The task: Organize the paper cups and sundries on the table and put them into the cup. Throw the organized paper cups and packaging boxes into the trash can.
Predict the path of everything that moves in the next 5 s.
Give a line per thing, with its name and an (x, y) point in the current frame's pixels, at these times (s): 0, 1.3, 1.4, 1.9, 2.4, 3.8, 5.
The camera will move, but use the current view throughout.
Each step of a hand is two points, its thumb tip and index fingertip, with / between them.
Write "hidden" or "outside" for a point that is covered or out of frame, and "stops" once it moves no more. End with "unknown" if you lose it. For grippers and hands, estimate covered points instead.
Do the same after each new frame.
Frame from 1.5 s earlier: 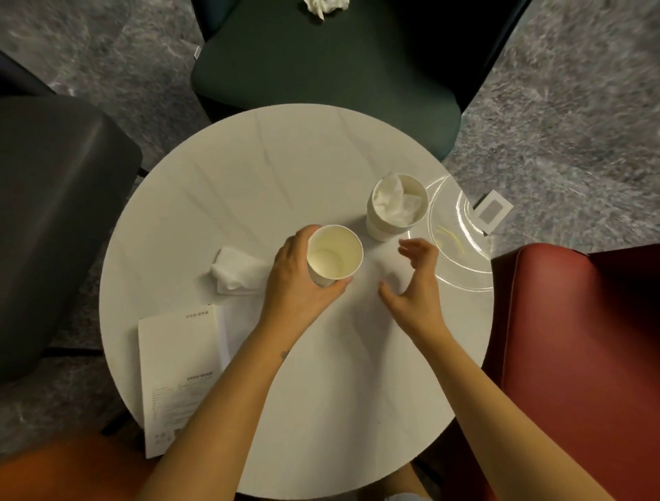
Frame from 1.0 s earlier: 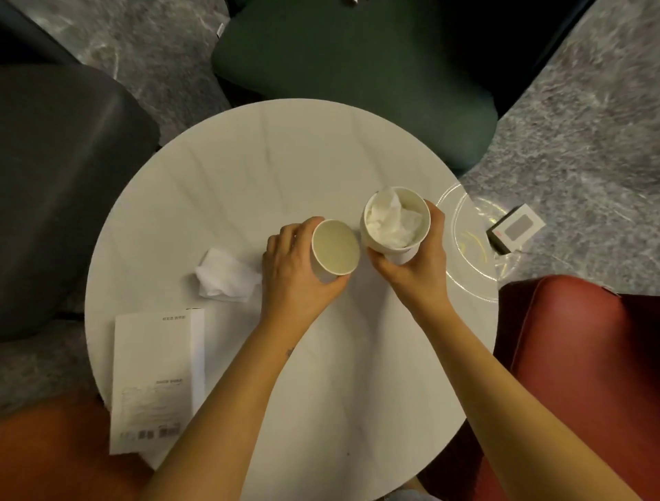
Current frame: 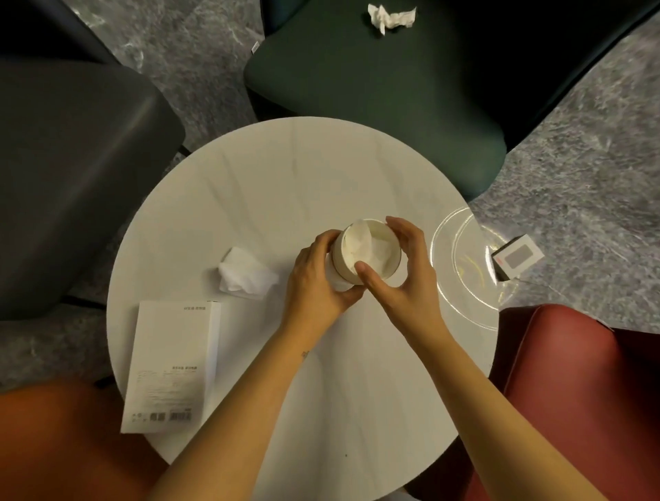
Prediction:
empty white paper cup: (342, 267) (326, 278) (326, 278) (326, 278) (326, 278) hidden hidden
stack of paper cups with tissue inside: (368, 252) (331, 272) (331, 272) (331, 272) (331, 272) (343, 269) hidden
folded white tissue: (245, 274) (245, 274) (245, 274) (241, 288) (299, 244) (338, 262) hidden
flat white box with barcode: (171, 366) (171, 366) (171, 366) (173, 370) (200, 322) (239, 335) hidden
left hand: (369, 283)/(340, 234) (210, 298)/(188, 262) (207, 305)/(180, 267) (222, 337)/(193, 291) (266, 285)/(235, 222) (292, 295)/(264, 240) unknown
right hand: (352, 264)/(384, 220) (216, 311)/(234, 269) (222, 306)/(240, 268) (251, 304)/(243, 287) (310, 272)/(305, 241) (316, 290)/(335, 262) unknown

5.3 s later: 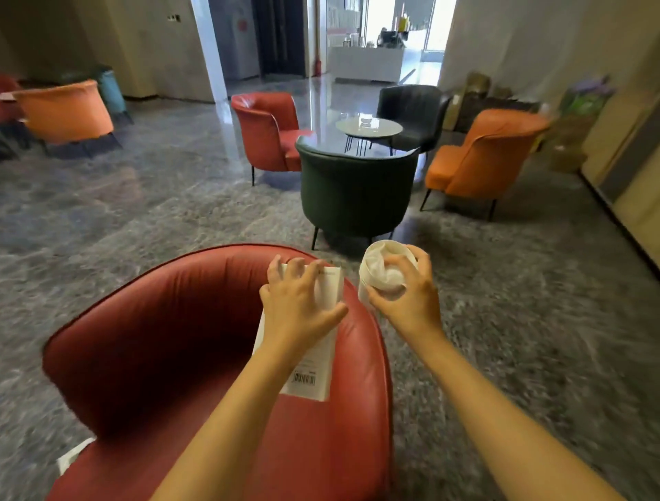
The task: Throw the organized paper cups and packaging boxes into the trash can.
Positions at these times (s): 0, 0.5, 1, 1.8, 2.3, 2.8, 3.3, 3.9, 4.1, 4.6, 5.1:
stack of paper cups with tissue inside: (386, 270) (443, 179) (373, 118) (170, 93) (98, 76) (15, 74) outside outside outside outside outside
folded white tissue: (385, 269) (443, 177) (372, 117) (167, 92) (95, 76) (13, 74) outside outside outside outside outside
flat white box with barcode: (303, 332) (400, 212) (344, 134) (173, 103) (90, 83) (9, 78) outside outside outside outside outside
left hand: (346, 300)/(324, 261) (420, 194)/(399, 173) (353, 125)/(336, 113) (167, 105)/(146, 97) (92, 86)/(74, 77) (11, 80)/outside outside outside outside outside outside
right hand: (364, 288)/(377, 263) (432, 193)/(437, 173) (369, 128)/(369, 115) (173, 101)/(168, 91) (98, 83)/(95, 74) (17, 80)/(13, 73) outside outside outside outside outside

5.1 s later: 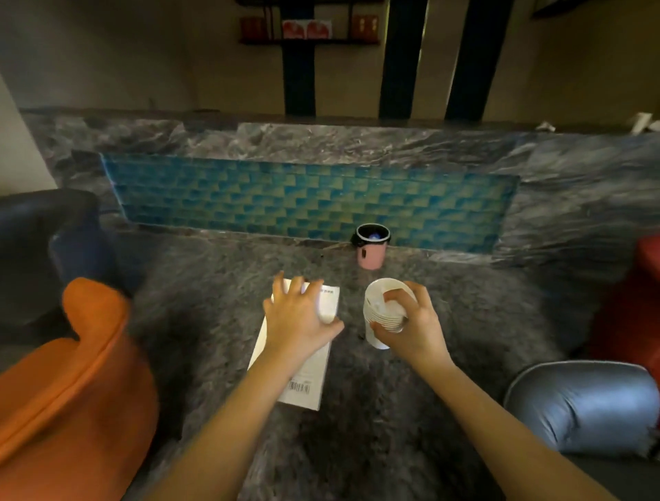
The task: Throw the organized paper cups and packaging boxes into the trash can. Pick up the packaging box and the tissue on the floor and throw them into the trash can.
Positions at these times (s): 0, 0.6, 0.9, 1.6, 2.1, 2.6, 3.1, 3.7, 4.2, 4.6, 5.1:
stack of paper cups with tissue inside: (388, 309) (388, 186) (378, 174) (389, 186) (383, 210) hidden hidden hidden hidden hidden hidden
folded white tissue: (387, 303) (388, 184) (377, 173) (389, 186) (382, 210) hidden hidden hidden hidden hidden hidden
flat white box with barcode: (297, 344) (342, 193) (343, 179) (372, 183) (375, 207) hidden hidden hidden hidden hidden hidden
left hand: (341, 317)/(321, 277) (359, 184)/(354, 170) (355, 171)/(350, 161) (380, 179)/(375, 175) (379, 205)/(375, 203) (394, 181)/(397, 182) (427, 147)/(440, 148) (367, 182)/(378, 176) (254, 274)/(248, 286) unknown
right hand: (371, 328)/(382, 301) (380, 192)/(387, 183) (373, 178)/(377, 171) (384, 188)/(389, 184) (377, 211)/(383, 210) (396, 187)/(401, 186) (426, 154)/(432, 151) (329, 184)/(325, 181) (177, 259)/(157, 266) unknown

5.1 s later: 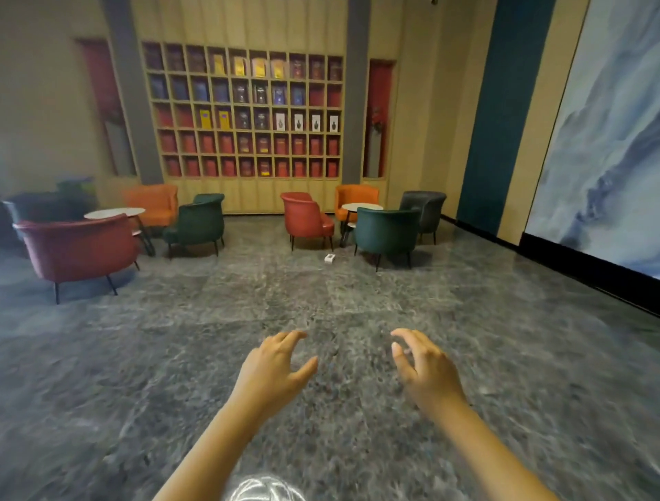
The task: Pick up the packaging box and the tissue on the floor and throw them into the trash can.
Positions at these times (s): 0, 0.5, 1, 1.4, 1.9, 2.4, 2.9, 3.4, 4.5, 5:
white power bank box: (330, 258) (330, 258) (330, 258) (330, 258) (330, 258) (330, 258) (330, 258) (330, 258) (340, 206) (353, 184)
left hand: (319, 353)/(307, 326) (346, 237)/(343, 231) (328, 209)/(324, 203) (340, 198)/(338, 194) (329, 188)/(327, 185) (338, 186)/(336, 185) (331, 217)/(329, 217) (330, 252)/(328, 251) (340, 205)/(339, 203) (354, 183)/(354, 181)
right hand: (392, 343)/(389, 334) (379, 234)/(379, 233) (346, 205)/(347, 204) (354, 197)/(355, 196) (338, 186)/(338, 185) (343, 187)/(344, 187) (337, 219)/(338, 219) (333, 252)/(335, 252) (341, 206)/(345, 204) (357, 187)/(361, 184)

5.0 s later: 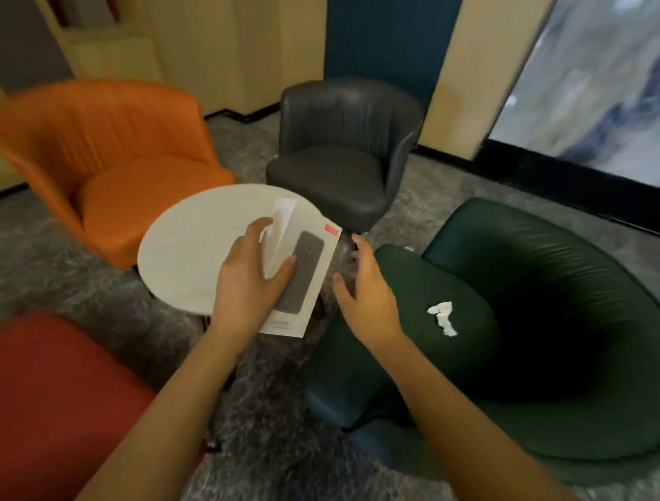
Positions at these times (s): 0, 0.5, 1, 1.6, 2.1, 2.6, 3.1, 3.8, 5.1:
white power bank box: (298, 269) (436, 232) (438, 293) (428, 310) (436, 300) (521, 236) outside hidden hidden
twisted white tissue: (443, 317) (443, 317) (443, 317) (442, 315) (453, 304) (564, 240) outside hidden hidden
left hand: (296, 251)/(268, 217) (444, 219)/(423, 191) (444, 281)/(429, 270) (430, 304)/(417, 289) (439, 293)/(427, 278) (530, 225)/(523, 196) outside unknown
right hand: (333, 271)/(353, 229) (464, 234)/(486, 205) (446, 301)/(453, 282) (440, 325)/(441, 307) (454, 307)/(454, 301) (565, 243)/(567, 243) outside unknown

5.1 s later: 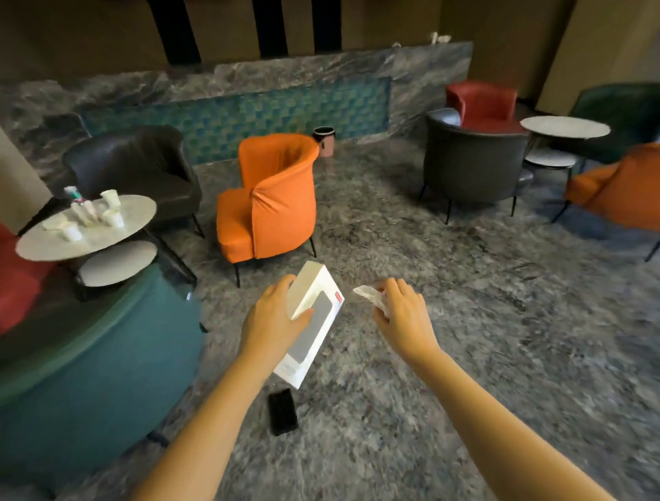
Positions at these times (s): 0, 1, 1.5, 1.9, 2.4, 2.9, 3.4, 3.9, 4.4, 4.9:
white power bank box: (309, 322) (380, 318) (377, 318) (360, 316) (318, 335) (301, 365) (299, 361) (303, 348) (314, 267) (305, 238)
twisted white tissue: (371, 296) (408, 317) (404, 319) (373, 313) (322, 323) (302, 350) (296, 355) (301, 342) (314, 263) (308, 236)
black plastic tray: (283, 411) (283, 411) (283, 411) (283, 411) (283, 411) (283, 411) (284, 408) (286, 373) (288, 288) (273, 251)
left hand: (311, 306)/(295, 275) (379, 316)/(373, 309) (378, 316)/(372, 310) (360, 313)/(353, 308) (312, 331)/(310, 331) (294, 368)/(290, 367) (299, 395)/(288, 401) (293, 364)/(291, 367) (297, 281)/(296, 283) (282, 247)/(280, 247)
right hand: (376, 305)/(380, 293) (407, 319)/(410, 315) (405, 322)/(408, 319) (374, 314)/(373, 311) (319, 326)/(318, 323) (300, 360)/(297, 351) (298, 363)/(292, 350) (301, 350)/(296, 337) (312, 270)/(311, 258) (308, 244)/(309, 234)

